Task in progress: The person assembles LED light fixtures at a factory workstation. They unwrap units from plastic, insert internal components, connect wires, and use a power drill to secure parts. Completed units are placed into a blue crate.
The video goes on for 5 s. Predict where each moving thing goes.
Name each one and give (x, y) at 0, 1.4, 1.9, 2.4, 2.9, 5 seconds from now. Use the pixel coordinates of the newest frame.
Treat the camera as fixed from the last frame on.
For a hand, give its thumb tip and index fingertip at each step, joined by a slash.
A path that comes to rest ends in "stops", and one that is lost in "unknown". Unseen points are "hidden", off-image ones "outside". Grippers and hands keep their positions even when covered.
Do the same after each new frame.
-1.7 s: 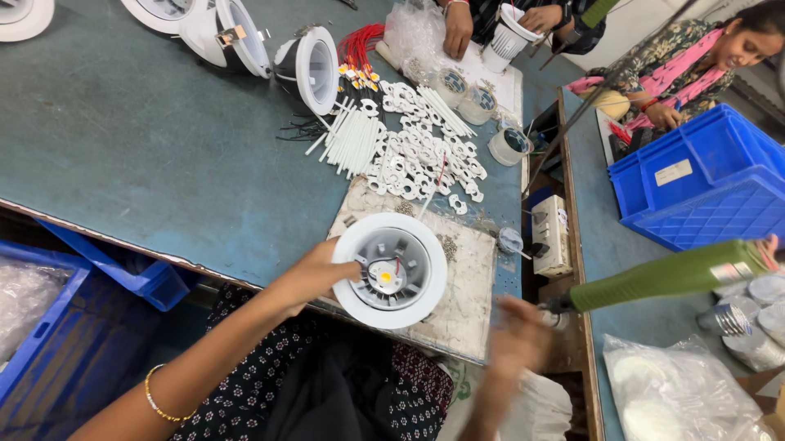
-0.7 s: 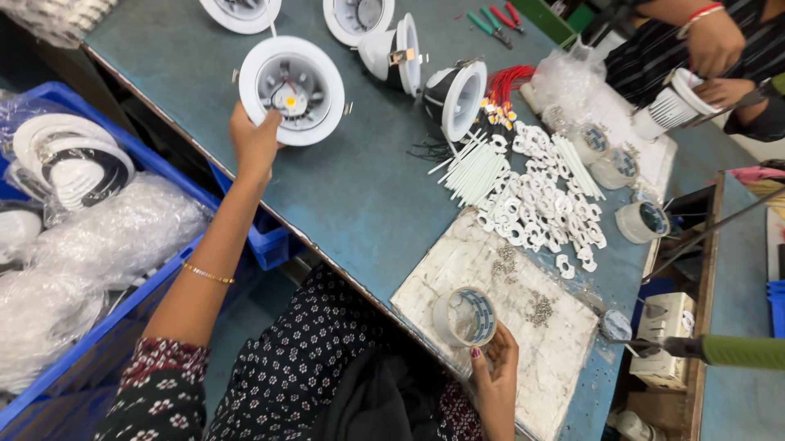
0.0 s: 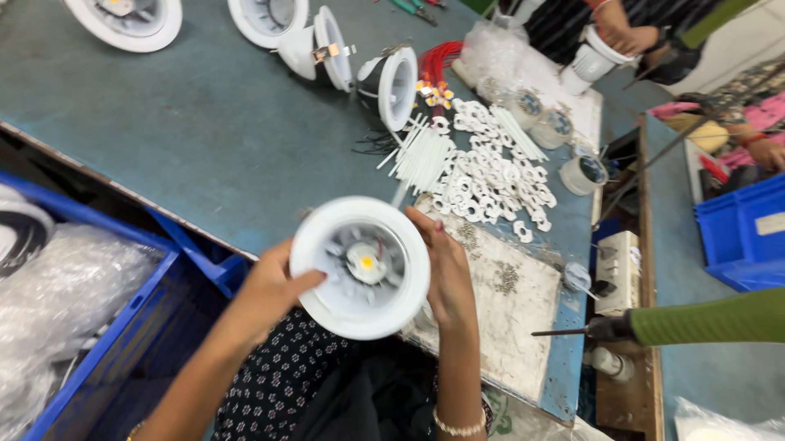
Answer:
white downlight with yellow LED and wire: (359, 267) (340, 198) (214, 76) (200, 31) stops
left hand: (323, 277)/(329, 244) (312, 219)/(306, 197) (206, 90)/(162, 55) (168, 70)/(106, 52) outside unknown
right hand: (441, 232)/(416, 221) (502, 281)/(490, 278) (485, 285)/(476, 284) (482, 283)/(473, 282) (475, 275)/(467, 277) (480, 275)/(476, 276)

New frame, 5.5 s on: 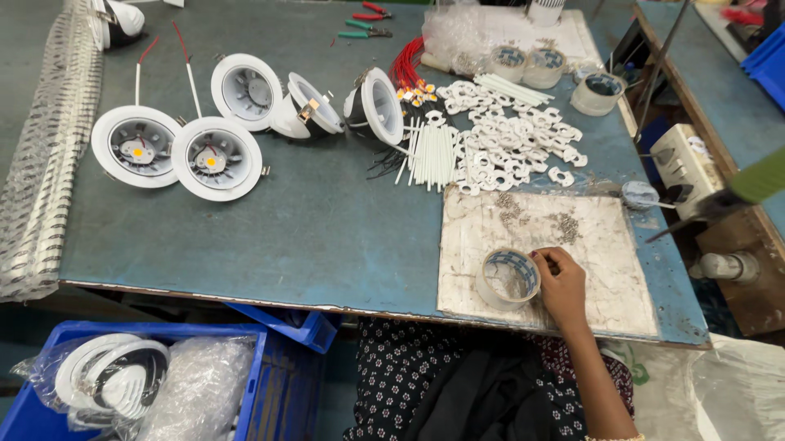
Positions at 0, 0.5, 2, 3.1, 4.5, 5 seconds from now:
white ribbed downlight housing: hidden (128, 362) (404, 251) (415, 244) (393, 245) (382, 258)
clear plastic bag: hidden (131, 364) (403, 256) (418, 246) (396, 246) (385, 262)
right hand: (535, 254)/(533, 255) (548, 246)/(540, 249) (405, 253)/(394, 248) (446, 285)/(447, 283) (405, 272)/(402, 264) (410, 271)/(405, 267)

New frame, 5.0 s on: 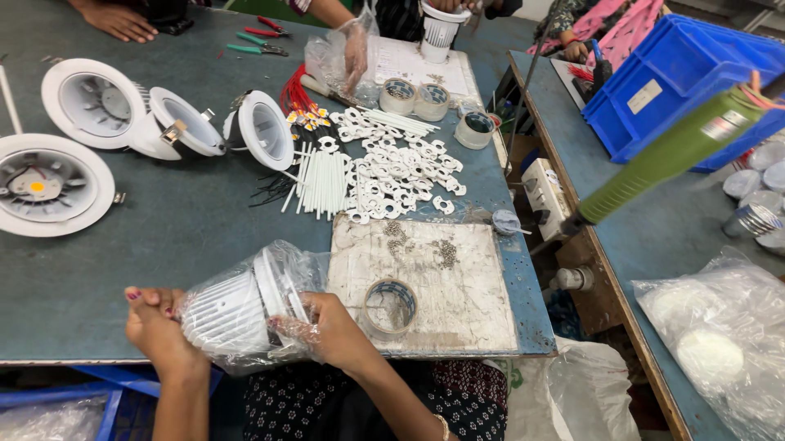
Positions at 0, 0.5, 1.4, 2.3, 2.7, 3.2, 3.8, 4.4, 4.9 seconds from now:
white ribbed downlight housing: (245, 309) (236, 307) (251, 311) (206, 209) (191, 204) stops
clear plastic bag: (249, 312) (198, 324) (159, 270) (140, 324) (122, 310) (129, 289) (151, 292) outside outside
white plastic inner ring: hidden hidden hidden (209, 209) (233, 283) (132, 402) hidden hidden hidden
left hand: (131, 289)/(162, 308) outside/(43, 281) (64, 268)/(93, 267) (7, 308)/(43, 315) outside/(19, 327) outside/(23, 307) outside/(26, 322) outside/(166, 426) outside
right hand: (273, 323)/(270, 317) (288, 320)/(277, 312) (298, 315)/(288, 310) (175, 219)/(190, 213) (251, 300)/(241, 305) (161, 405)/(147, 395) (195, 409)/(193, 380) outside outside/(163, 435)

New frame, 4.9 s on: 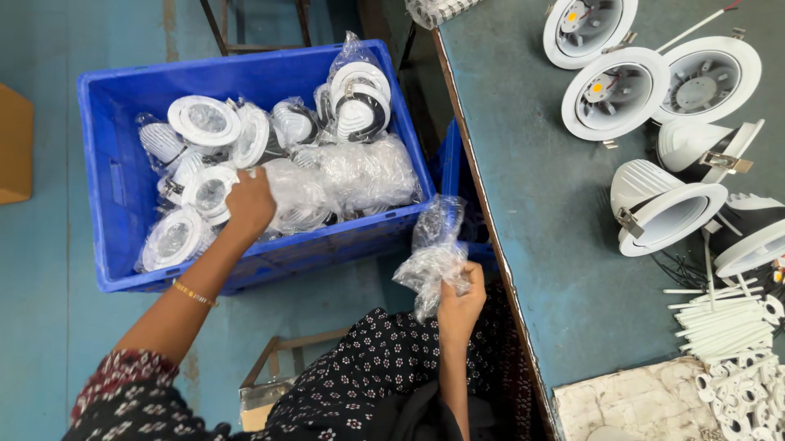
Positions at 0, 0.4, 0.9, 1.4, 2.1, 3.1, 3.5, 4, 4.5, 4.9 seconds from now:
clear plastic bag: (433, 260) (366, 295) (449, 264) hidden hidden hidden hidden hidden hidden hidden
bundle of crumpled plastic bags: (292, 196) (321, 214) (388, 217) (289, 140) (284, 182) stops
white ribbed downlight housing: (175, 239) (175, 239) (175, 239) (175, 239) (160, 230) (354, 142) (625, 351) (665, 357) (627, 334) (607, 327)
clear plastic bag: (175, 241) (175, 241) (175, 241) (175, 241) (160, 230) (366, 151) (672, 395) (764, 434) (702, 385) (654, 378)
left hand: (267, 191)/(260, 168) (373, 237)/(397, 221) (410, 248)/(418, 255) (248, 101)/(259, 109) (210, 178)/(193, 163) (332, 162)/(348, 126) (602, 330)/(616, 332) (686, 313)/(749, 330) (686, 313)/(689, 310) (682, 305)/(674, 303)
right hand: (444, 275)/(449, 267) (389, 283)/(393, 216) (418, 235)/(424, 204) (439, 267)/(442, 242) (612, 357)/(614, 343) (609, 390)/(635, 367) (611, 373)/(646, 370) (623, 333)/(609, 316) (613, 354)/(619, 344) (603, 384)/(610, 374)

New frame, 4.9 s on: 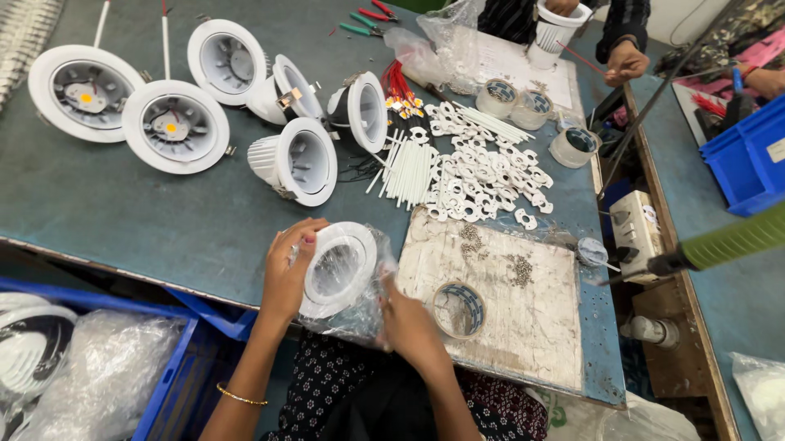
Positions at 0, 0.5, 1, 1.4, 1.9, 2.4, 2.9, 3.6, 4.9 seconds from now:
white ribbed downlight housing: (336, 274) (330, 260) (357, 290) (347, 262) (351, 259) (386, 227) (386, 227) (386, 227) (399, 222)
clear plastic bag: (347, 288) (334, 259) (304, 293) (315, 298) (327, 305) (338, 311) (228, 376) outside hidden
white plastic inner ring: (337, 268) (337, 262) (358, 288) (343, 261) (339, 257) (389, 227) (389, 227) (389, 227) (401, 222)
left hand: (312, 234)/(323, 230) (273, 225)/(283, 237) (229, 212)/(236, 243) (372, 267)/(349, 275) (435, 342)/(410, 310) (353, 344)/(318, 279) (234, 372)/(250, 350) (158, 404)/(168, 398) outside
right hand: (378, 302)/(382, 286) (359, 256)/(375, 234) (386, 272)/(406, 249) (383, 262)/(410, 244) (363, 280)/(389, 247) (335, 272)/(340, 244) (266, 361)/(230, 336) (226, 433)/(175, 398) (356, 269)/(376, 245)

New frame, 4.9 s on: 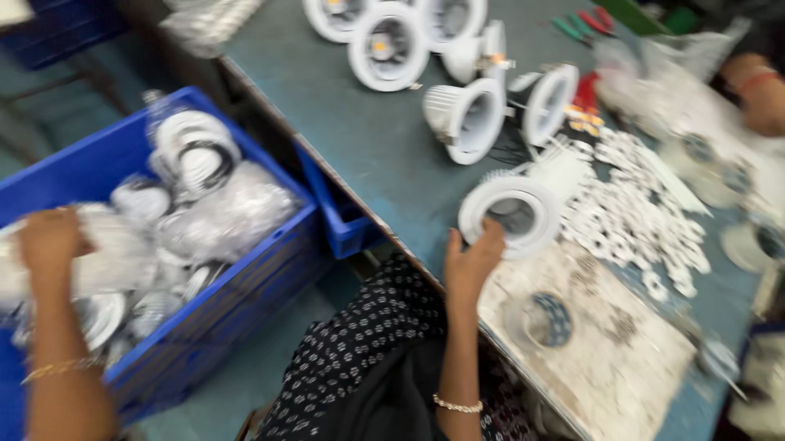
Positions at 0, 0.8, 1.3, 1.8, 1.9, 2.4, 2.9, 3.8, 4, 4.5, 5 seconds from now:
bundle of crumpled plastic bags: (86, 254) (67, 320) (67, 320) (67, 320) (67, 320) hidden hidden hidden hidden hidden hidden
white ribbed downlight housing: (508, 216) (494, 218) (496, 218) (494, 220) (496, 220) (486, 223) (496, 225) (522, 334) (539, 331) (553, 330) (542, 330)
white plastic inner ring: (509, 217) (500, 232) (502, 235) (443, 335) (411, 322) hidden hidden hidden hidden hidden hidden
left hand: (126, 192)/(118, 185) (546, 213)/(546, 211) (529, 209)/(538, 214) (528, 199)/(537, 204) (528, 200)/(537, 204) (529, 203)/(536, 208) (527, 214)/(540, 212) (532, 302)/(565, 298) (568, 283)/(588, 256) (520, 355)/(537, 325) (526, 352)/(536, 322)
right hand: (453, 233)/(482, 222) (446, 249)/(473, 232) (445, 253)/(474, 246) (405, 365)/(410, 353) (361, 348)/(370, 348) (345, 256)/(346, 251) (360, 254)/(362, 245) (560, 362)/(579, 351) (574, 362)/(580, 348) (588, 375)/(579, 370) (642, 377)/(634, 367)

